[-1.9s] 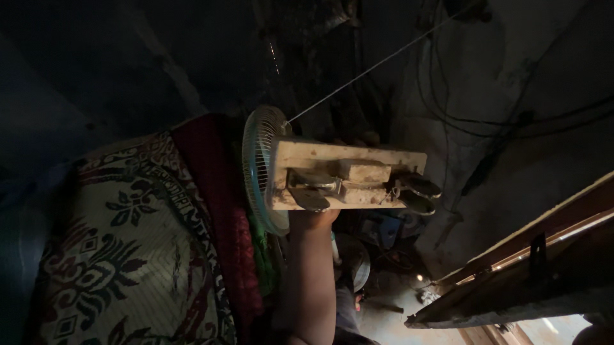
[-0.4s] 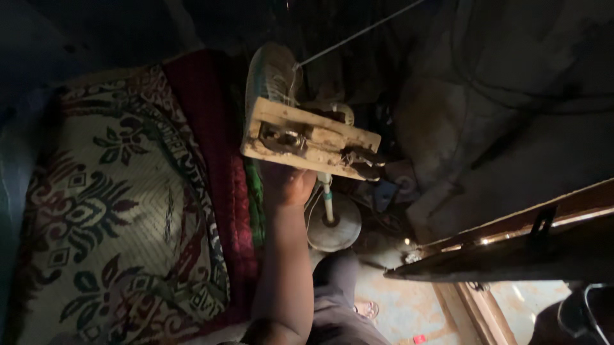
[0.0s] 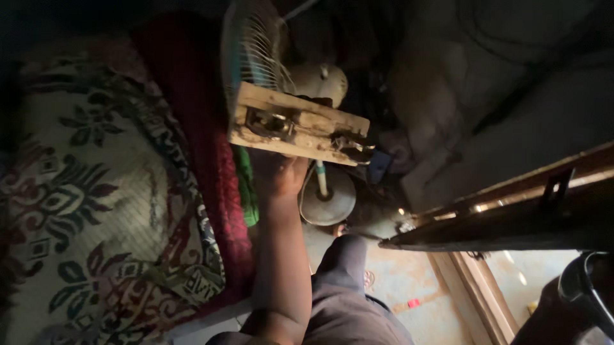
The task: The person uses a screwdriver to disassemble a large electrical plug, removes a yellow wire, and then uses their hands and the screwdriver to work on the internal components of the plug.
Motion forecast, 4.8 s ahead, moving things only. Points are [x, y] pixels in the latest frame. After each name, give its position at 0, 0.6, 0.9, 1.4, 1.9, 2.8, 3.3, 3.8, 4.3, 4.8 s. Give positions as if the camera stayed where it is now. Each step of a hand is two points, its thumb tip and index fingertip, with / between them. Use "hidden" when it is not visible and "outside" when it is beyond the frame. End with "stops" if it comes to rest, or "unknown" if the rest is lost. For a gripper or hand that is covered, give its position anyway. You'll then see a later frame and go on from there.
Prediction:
cream ceramic fuse plug with metal prongs: [300, 125] [258, 259] [204, 319] [217, 340] [249, 313] [450, 340] outside outside outside outside
dark safety glasses: hidden [379, 321] [300, 291] [268, 287] [273, 299] hidden hidden hidden hidden hidden
left hand: [286, 154]/[263, 104] [254, 278]/[257, 256] [199, 342]/[200, 323] outside [241, 332]/[241, 299] [426, 338]/[428, 319] outside outside outside outside

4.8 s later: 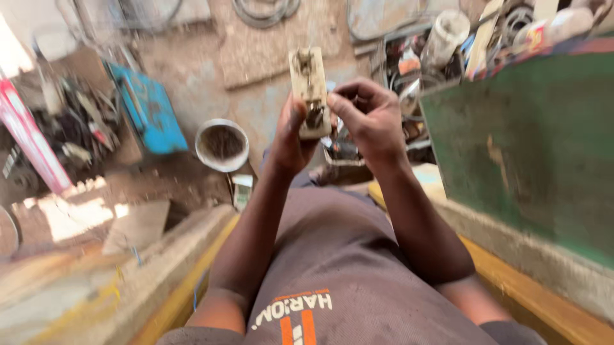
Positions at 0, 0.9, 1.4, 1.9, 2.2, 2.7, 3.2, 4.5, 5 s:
cream ceramic fuse plug with metal prongs: [310, 92] outside outside outside outside outside outside outside outside
left hand: [290, 100]/[320, 88] outside outside outside outside outside outside outside outside
right hand: [330, 98]/[329, 97] outside outside outside outside outside outside outside outside

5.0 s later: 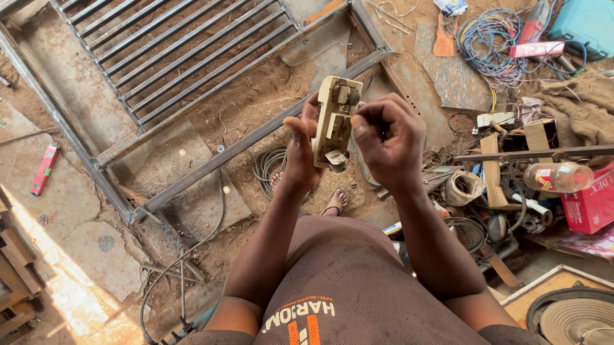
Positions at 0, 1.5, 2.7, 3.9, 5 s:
cream ceramic fuse plug with metal prongs: [336, 123] [346, 133] [367, 141] [373, 136] [360, 102]
left hand: [288, 121]/[325, 89] [294, 138]/[337, 95] [317, 125]/[372, 109] [341, 124]/[371, 106] [331, 83]/[362, 80]
right hand: [358, 118]/[360, 122] [402, 142]/[404, 141] [400, 145]/[396, 136] [383, 147]/[392, 150] [374, 103]/[376, 96]

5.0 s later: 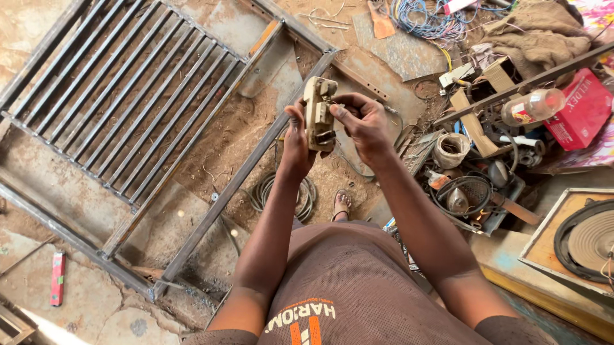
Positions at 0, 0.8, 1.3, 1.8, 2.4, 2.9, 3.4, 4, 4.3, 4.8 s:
cream ceramic fuse plug with metal prongs: [320, 114] [321, 125] [328, 122] [331, 128] [346, 141] [361, 147] [363, 146] [363, 153] [362, 156] [361, 162]
left hand: [287, 109]/[315, 94] [292, 121]/[313, 100] [303, 116]/[324, 97] [294, 117]/[337, 102] [306, 119]/[357, 117] [330, 130]/[366, 127] [325, 129]/[369, 128] [330, 141]/[365, 131] [327, 142]/[363, 131] [330, 154]/[359, 135]
right hand: [333, 110]/[333, 104] [337, 113]/[340, 113] [340, 122]/[344, 129] [349, 125]/[348, 120] [362, 130]/[373, 124] [383, 130]/[389, 126] [381, 145]/[382, 131] [376, 161]/[373, 148] [372, 164]/[373, 153] [369, 172]/[376, 166]

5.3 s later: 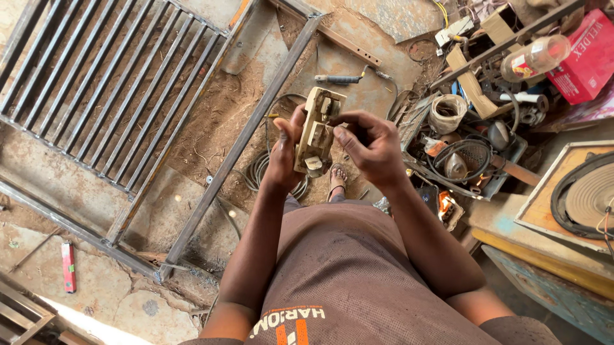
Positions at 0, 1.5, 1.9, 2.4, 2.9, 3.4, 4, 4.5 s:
cream ceramic fuse plug with metal prongs: [319, 131] [274, 78] [270, 76] [277, 76] [289, 76] [295, 78] [303, 94] [324, 95]
left hand: [277, 119]/[323, 104] [238, 73]/[266, 53] [242, 73]/[262, 54] [246, 70]/[269, 51] [268, 64]/[279, 47] [279, 69]/[290, 53] [283, 90]/[297, 68] [301, 85]/[315, 64]
right hand: [337, 133]/[333, 126] [289, 73]/[289, 67] [285, 67]/[289, 66] [292, 76]/[295, 66] [304, 73]/[308, 69] [311, 78]/[314, 76] [317, 94]/[322, 91] [346, 84]/[349, 86]

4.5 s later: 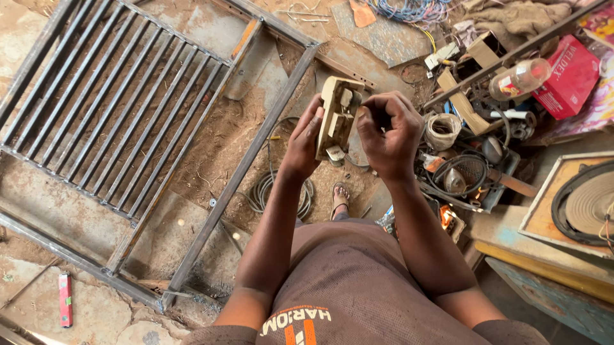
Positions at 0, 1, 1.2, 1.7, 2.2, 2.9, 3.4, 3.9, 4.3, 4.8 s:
cream ceramic fuse plug with metal prongs: [338, 119] [324, 109] [325, 111] [332, 124] [326, 135] [327, 137] [324, 133] [315, 140] [309, 162] [327, 151]
left hand: [317, 110]/[327, 90] [303, 104]/[311, 85] [301, 105]/[319, 88] [302, 118]/[331, 106] [295, 130]/[318, 116] [303, 128]/[326, 115] [302, 126]/[315, 110] [296, 136]/[312, 123] [295, 155]/[308, 145] [315, 144]/[321, 133]
right hand: [363, 109]/[365, 110] [342, 149]/[342, 142] [344, 138]/[346, 138] [345, 125]/[347, 126] [366, 125]/[376, 133] [344, 133]/[348, 133] [343, 132]/[344, 131] [328, 148]/[332, 141] [325, 163]/[327, 162] [347, 153]/[347, 154]

